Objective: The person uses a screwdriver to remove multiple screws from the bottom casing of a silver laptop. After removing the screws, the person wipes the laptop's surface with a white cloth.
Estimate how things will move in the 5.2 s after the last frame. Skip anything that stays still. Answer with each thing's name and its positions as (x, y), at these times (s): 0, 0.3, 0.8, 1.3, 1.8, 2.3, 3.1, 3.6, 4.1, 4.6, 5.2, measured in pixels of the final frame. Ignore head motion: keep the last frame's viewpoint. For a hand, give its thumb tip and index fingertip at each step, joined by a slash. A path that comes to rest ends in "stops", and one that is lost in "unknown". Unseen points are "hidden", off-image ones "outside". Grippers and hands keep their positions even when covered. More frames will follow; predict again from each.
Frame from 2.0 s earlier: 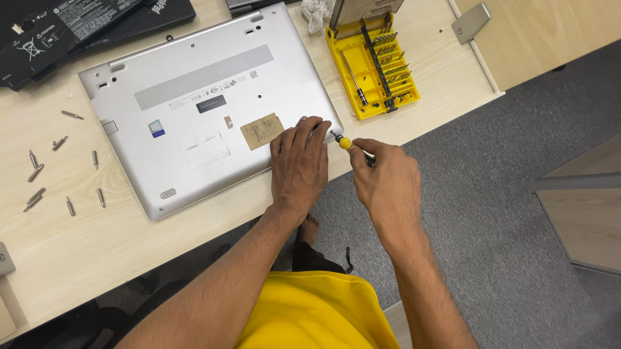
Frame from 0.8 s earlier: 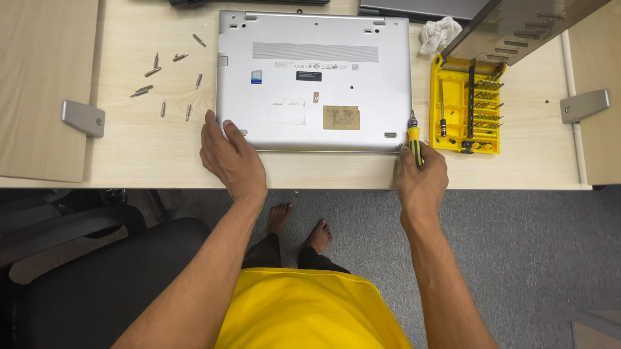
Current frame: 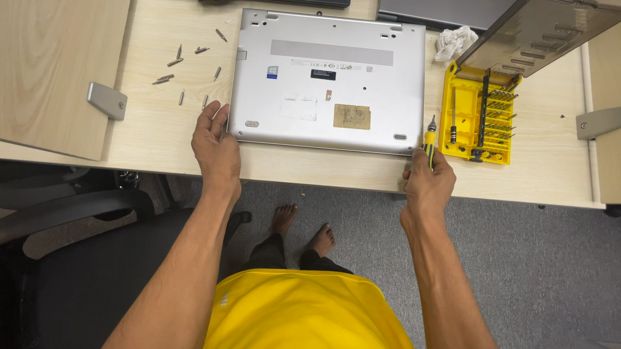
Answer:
silver laptop: (328, 81) (330, 81) (322, 84) (322, 84) (324, 82) (327, 84) (310, 98) (302, 104) (295, 96) stops
yellow and black screwdriver: (430, 143) (429, 145) (424, 144) (428, 143) (424, 136) (425, 134) (423, 108) (420, 98) (430, 30) (427, 25) (413, 22)
left hand: (232, 144)/(219, 106) (233, 137)/(220, 103) (212, 113)/(212, 108) (216, 97)/(230, 111) (221, 91)/(229, 105) (231, 83)/(234, 102) (366, 50)/(356, 30) (360, 37)/(356, 30) (367, 51)/(367, 39) (351, 50)/(365, 37) (351, 48)/(363, 38)
right hand: (416, 153)/(413, 150) (414, 153)/(412, 150) (413, 151)/(410, 153) (415, 152)/(411, 154) (412, 146)/(409, 148) (412, 144)/(411, 146) (413, 116)/(419, 121) (411, 105)/(423, 106) (420, 25)/(423, 30) (430, 15)/(430, 29) (412, 11)/(412, 27)

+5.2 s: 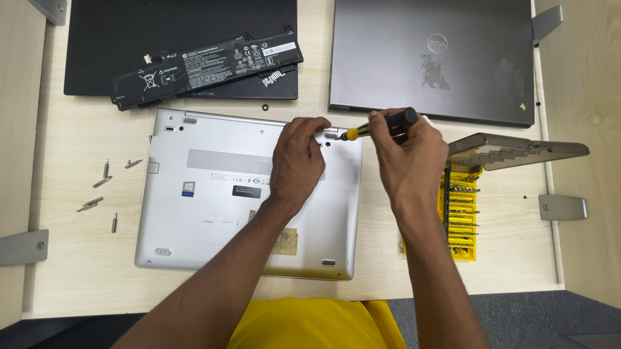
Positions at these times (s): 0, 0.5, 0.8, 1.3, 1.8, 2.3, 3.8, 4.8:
yellow and black screwdriver: (378, 126) (360, 126) (358, 126) (354, 122) (354, 126) (342, 122) (337, 125) (336, 122)
left hand: (310, 139)/(324, 126) (309, 139)/(322, 126) (309, 137)/(322, 124) (308, 137)/(321, 123) (341, 145)/(337, 128) (318, 125)/(327, 107) (340, 150)/(332, 130) (333, 141)/(335, 125)
right hand: (377, 117)/(378, 128) (354, 117)/(360, 128) (353, 119)/(358, 127) (347, 125)/(352, 116) (334, 129)/(363, 139) (340, 121)/(351, 94) (335, 114)/(353, 116) (335, 117)/(349, 110)

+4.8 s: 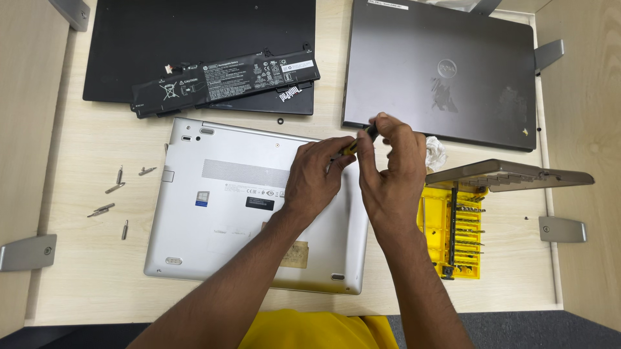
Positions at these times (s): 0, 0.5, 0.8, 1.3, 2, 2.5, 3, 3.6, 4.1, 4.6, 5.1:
yellow and black screwdriver: (361, 140) (364, 140) (364, 140) (359, 138) (362, 138) (359, 141) (366, 137) (368, 143) (429, 151) (410, 143) (408, 140)
left hand: (352, 156)/(354, 140) (351, 156)/(349, 143) (350, 155)/(354, 137) (349, 152)/(353, 137) (351, 152)/(357, 142) (355, 156)/(356, 140) (352, 156)/(357, 138) (354, 160)/(357, 146) (367, 167)/(362, 150) stops
right hand: (360, 135)/(375, 129) (366, 130)/(381, 126) (364, 133)/(375, 129) (362, 135)/(373, 119) (359, 137)/(377, 121) (360, 138)/(374, 129) (362, 136)/(383, 121) (363, 136)/(386, 138) (442, 146)/(466, 146) (418, 136)/(440, 132) (413, 135)/(434, 129)

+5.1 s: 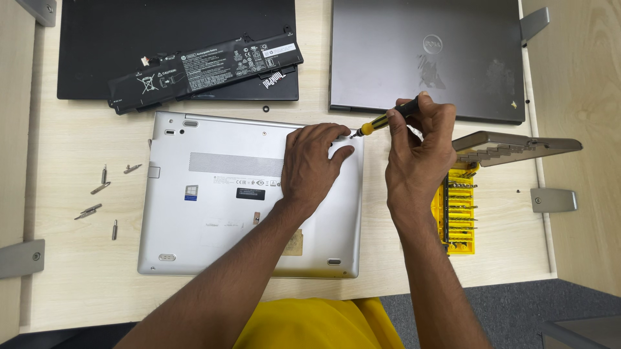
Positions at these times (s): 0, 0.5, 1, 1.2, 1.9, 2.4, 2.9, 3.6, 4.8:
yellow and black screwdriver: (389, 118) (379, 117) (367, 117) (366, 114) (367, 116) (367, 111) (369, 111) (378, 117) (184, 117)
left hand: (351, 151)/(346, 134) (350, 148)/(346, 132) (355, 144)/(349, 127) (362, 140)/(353, 129) (356, 139)/(355, 134) (356, 138)/(354, 132) (355, 138)/(354, 133) (359, 146)/(357, 135) (183, 163)/(144, 152)
right hand: (394, 112)/(414, 105) (379, 111)/(401, 98) (370, 111)/(379, 104) (367, 112)/(375, 106) (367, 110)/(377, 107) (367, 113)/(374, 73) (371, 113)/(372, 89) (378, 119)/(386, 98) (182, 110)/(187, 83)

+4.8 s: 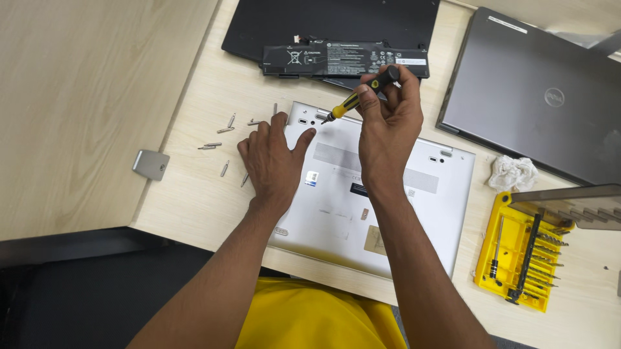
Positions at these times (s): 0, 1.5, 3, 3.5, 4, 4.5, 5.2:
silver laptop: (367, 191) (367, 191) (367, 191) (367, 191) (367, 191) (367, 191) (395, 220)
yellow and black screwdriver: (361, 95) (323, 81) (315, 84) (330, 86) (319, 165) (302, 264) (445, 322)
left hand: (313, 137)/(284, 118) (315, 138)/(291, 111) (305, 115)/(310, 109) (305, 121)/(306, 108) (252, 176)/(262, 157) (243, 265)/(250, 242) (281, 268)/(279, 252)
right hand: (363, 89)/(379, 69) (324, 80)/(331, 50) (303, 85)/(306, 80) (315, 84)/(328, 76) (311, 156)/(324, 149) (292, 258)/(302, 247) (444, 302)/(465, 301)

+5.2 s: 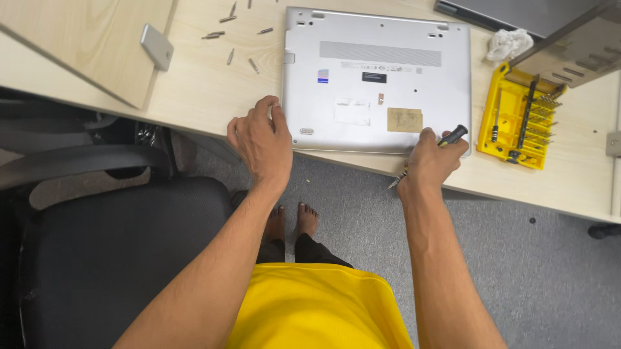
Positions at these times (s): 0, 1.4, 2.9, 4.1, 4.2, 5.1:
silver laptop: (376, 81) (375, 72) (362, 96) (351, 67) (351, 67) (347, 79)
yellow and black screwdriver: (430, 155) (411, 135) (422, 137) (417, 129) (417, 130) (459, 152)
left hand: (277, 111)/(274, 103) (283, 42)/(286, 9) (266, 68)/(260, 64) (280, 81)/(272, 92) (280, 80)/(272, 92) (382, 170)/(378, 134)
right hand: (427, 132)/(445, 132) (384, 125)/(428, 143) (397, 138)/(434, 133) (396, 131)/(407, 122) (397, 129)/(406, 120) (467, 144)/(461, 143)

